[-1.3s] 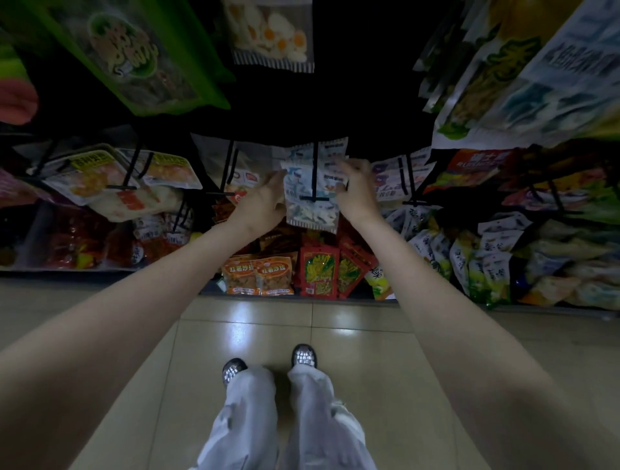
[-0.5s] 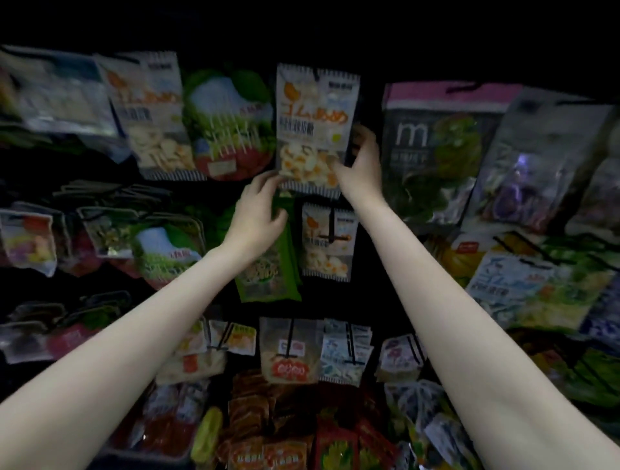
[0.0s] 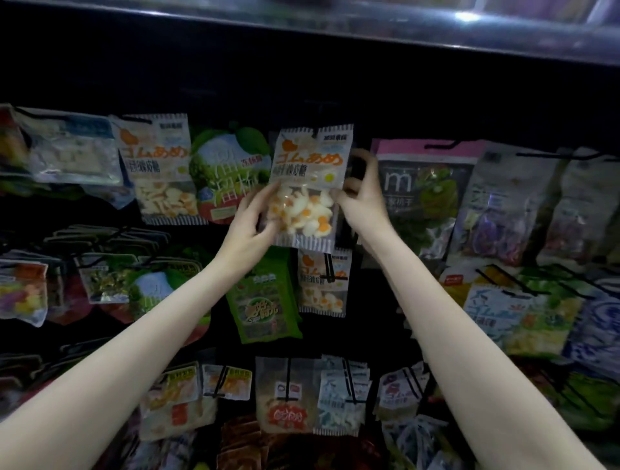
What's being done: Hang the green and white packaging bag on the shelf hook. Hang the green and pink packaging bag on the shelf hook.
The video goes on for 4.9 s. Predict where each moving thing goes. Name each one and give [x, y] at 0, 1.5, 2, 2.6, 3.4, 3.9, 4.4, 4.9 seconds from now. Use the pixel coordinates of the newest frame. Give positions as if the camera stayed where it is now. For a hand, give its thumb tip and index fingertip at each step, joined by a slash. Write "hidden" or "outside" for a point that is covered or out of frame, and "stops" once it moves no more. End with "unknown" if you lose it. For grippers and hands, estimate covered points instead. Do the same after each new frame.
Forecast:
orange and white egg gummy bag: [308, 189] [331, 329] [328, 303] [322, 283] stops
blue and white gummy bag: [494, 312] [494, 312] [494, 312] [484, 320] [472, 389] outside [358, 438] [351, 429]
left hand: [280, 215]/[280, 176] [326, 318]/[325, 283] [308, 321]/[321, 281] [392, 350]/[405, 318] [484, 341]/[481, 306] [351, 414]/[353, 394] [334, 422]/[334, 385] [332, 411]/[331, 382]
right hand: [330, 183]/[350, 152] [345, 305]/[340, 277] [351, 295]/[342, 266] [495, 347]/[527, 338] [508, 372]/[502, 360] [405, 427]/[389, 406] [374, 405]/[363, 381] [372, 402]/[353, 376]

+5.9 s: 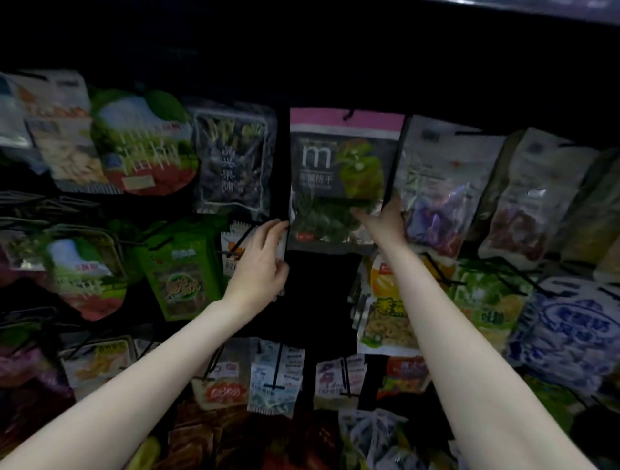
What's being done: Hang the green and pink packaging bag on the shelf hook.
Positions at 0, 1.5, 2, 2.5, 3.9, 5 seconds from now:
orange and white egg gummy bag: [63, 133] [63, 133] [63, 133] [63, 133] [63, 133] [44, 130]
left hand: [283, 255]/[289, 220] [178, 218]/[167, 178] [109, 267]/[124, 234] [60, 287]/[88, 266] outside outside
right hand: [352, 202]/[390, 185] [239, 197]/[252, 168] [183, 258]/[186, 224] [177, 275]/[188, 249] [62, 263]/[87, 259] [28, 142]/[85, 134]

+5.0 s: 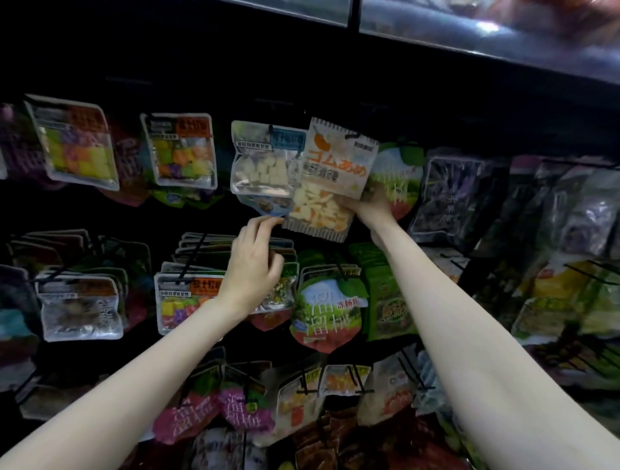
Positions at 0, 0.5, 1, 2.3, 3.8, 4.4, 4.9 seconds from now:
orange and white egg gummy bag: [331, 180] [380, 188] [352, 315] [496, 320] [462, 295] stops
green and pink plum bag: [327, 310] [327, 310] [327, 310] [327, 310] [327, 310] [348, 341] [402, 279]
left hand: [275, 249]/[278, 218] [298, 243]/[293, 221] [311, 293]/[292, 253] [488, 304]/[490, 276] [326, 286]/[328, 254] [332, 292]/[335, 260] [370, 252]/[388, 217]
right hand: [332, 194]/[353, 181] [401, 179]/[397, 177] [381, 310]/[375, 303] [512, 281]/[511, 297] [398, 256]/[395, 243] [373, 305]/[375, 302] [441, 239]/[434, 216]

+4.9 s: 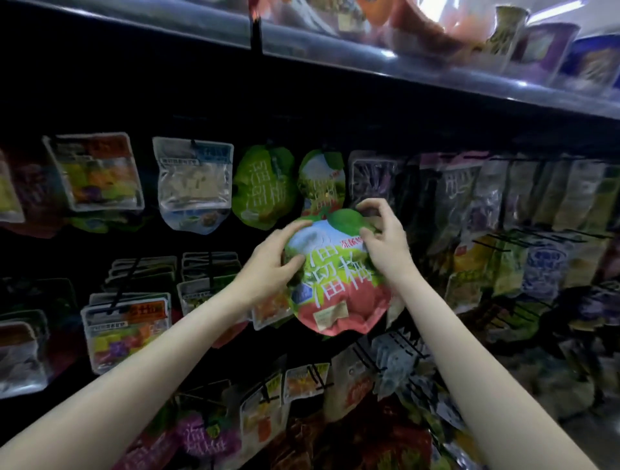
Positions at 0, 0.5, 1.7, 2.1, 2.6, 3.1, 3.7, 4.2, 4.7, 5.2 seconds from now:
green and pink plum bag: [338, 272] [338, 216] [324, 194] [330, 193] stops
jelly bean pouch with yellow label: [272, 308] [272, 308] [272, 308] [272, 308] [274, 306] [283, 310] [266, 346] [268, 335] [291, 325] [286, 311]
left hand: [305, 252]/[316, 218] [322, 184]/[334, 144] [323, 208]/[321, 192] [273, 266]/[274, 258] [258, 315]/[265, 294] [261, 308]/[268, 284] [247, 326]/[248, 322] [231, 314]/[241, 302] [187, 338]/[198, 324] [263, 317]/[274, 280]
right hand: [365, 232]/[355, 212] [375, 181]/[360, 160] [359, 192]/[351, 157] [316, 234]/[307, 221] [299, 295]/[290, 277] [303, 295]/[294, 280] [276, 317]/[272, 316] [277, 301]/[276, 296] [293, 297]/[293, 292] [296, 278]/[295, 277]

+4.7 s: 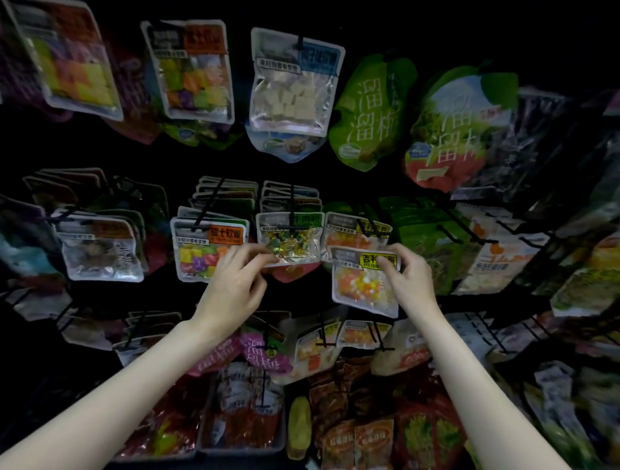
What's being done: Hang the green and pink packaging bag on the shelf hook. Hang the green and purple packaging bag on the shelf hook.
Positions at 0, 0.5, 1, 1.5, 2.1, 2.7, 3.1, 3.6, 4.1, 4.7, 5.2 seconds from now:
jelly bean pouch with yellow label: [365, 282] [364, 266] [360, 254] [360, 254] [360, 254] [360, 254] hidden hidden hidden hidden hidden
green and purple plum bag: [265, 349] [265, 349] [265, 349] [260, 352] [174, 330] [64, 153] [134, 153] [54, 121] outside outside outside
left hand: [261, 271]/[272, 260] [338, 268]/[359, 230] [264, 305]/[273, 290] [190, 368]/[202, 350] [142, 312]/[159, 270] outside [26, 30]/outside outside outside outside outside
right hand: [377, 254]/[377, 248] [383, 233]/[382, 231] [336, 288]/[332, 279] [276, 354]/[275, 338] [216, 287]/[212, 271] [59, 122]/[47, 61] [123, 106]/[111, 61] [30, 79]/[1, 19] outside outside outside

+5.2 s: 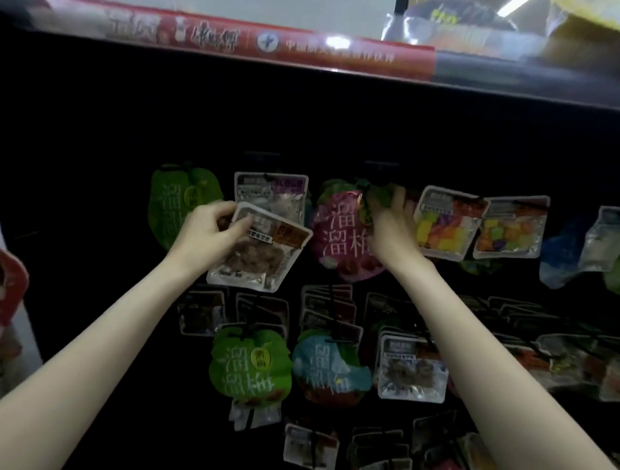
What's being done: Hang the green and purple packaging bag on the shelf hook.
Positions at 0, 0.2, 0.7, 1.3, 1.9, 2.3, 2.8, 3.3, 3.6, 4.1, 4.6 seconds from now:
silver pouch of brown candy: [260, 248] [244, 310] [168, 392] [170, 360] [186, 311] [195, 325] stops
marshmallow pouch with purple label: [271, 196] [271, 196] [271, 196] [271, 196] [271, 196] [271, 196] [266, 202] [253, 200] [212, 338] outside outside
left hand: [253, 214]/[257, 209] [231, 273]/[235, 278] [168, 346]/[162, 349] [151, 331]/[152, 325] [124, 323]/[142, 307] [167, 284]/[183, 271] [163, 281]/[181, 271] [164, 285]/[183, 280] [164, 313]/[174, 312] outside [229, 452]/[225, 447]
right hand: [383, 230]/[369, 192] [302, 271]/[299, 245] [200, 367]/[182, 344] [191, 345]/[180, 317] [190, 336]/[200, 300] [255, 262]/[275, 232] [272, 222]/[299, 207] [291, 230]/[285, 225] [255, 336]/[245, 325] outside outside/[255, 449]

